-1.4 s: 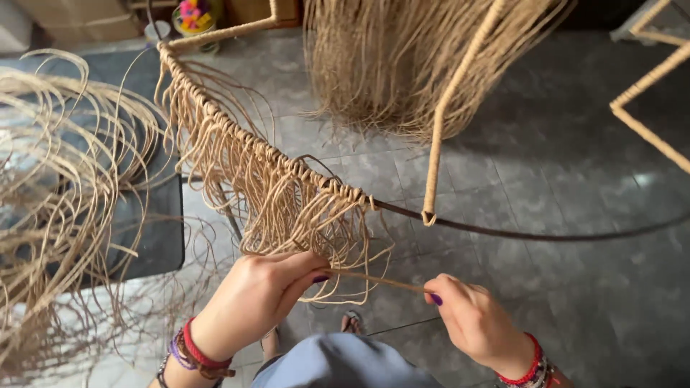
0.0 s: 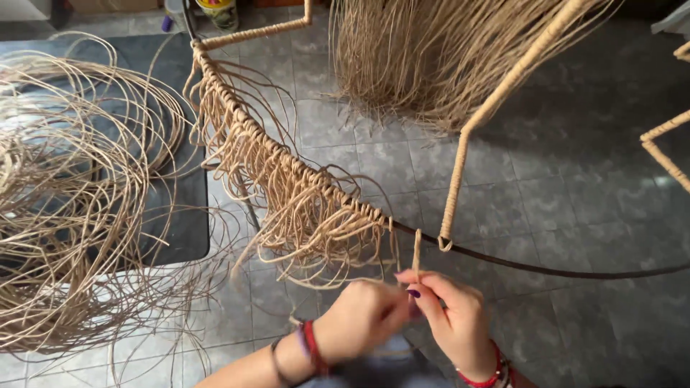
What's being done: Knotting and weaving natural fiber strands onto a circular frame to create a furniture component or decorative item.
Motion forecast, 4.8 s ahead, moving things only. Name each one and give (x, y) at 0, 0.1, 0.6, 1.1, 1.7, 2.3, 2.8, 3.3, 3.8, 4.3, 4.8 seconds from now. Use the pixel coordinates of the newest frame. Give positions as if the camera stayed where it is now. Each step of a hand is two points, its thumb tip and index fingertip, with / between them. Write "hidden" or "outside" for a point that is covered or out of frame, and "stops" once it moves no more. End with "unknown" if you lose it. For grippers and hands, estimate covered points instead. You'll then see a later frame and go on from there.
tan fiber strand: (416, 259) (414, 259) (427, 265) (409, 263) (414, 271) (409, 264) (410, 262) (407, 254) (404, 255) (402, 265) (421, 274)
left hand: (413, 304)/(410, 317) (415, 330)/(409, 328) (415, 248)/(409, 219) (378, 310)/(374, 285) (336, 260)/(351, 250) (316, 272)/(314, 243) (364, 262)/(383, 229) (225, 242)/(279, 230) (370, 282)/(380, 255) (325, 171)/(355, 235) (366, 134)/(383, 193)
right hand: (417, 285)/(403, 276) (422, 293)/(396, 268) (428, 288)/(419, 274) (417, 283)/(407, 285) (416, 278)/(400, 279) (413, 281)/(398, 282) (407, 278)/(391, 267) (410, 273)/(396, 262) (413, 282)/(399, 269) (401, 287)/(405, 268) (422, 301)/(405, 307)

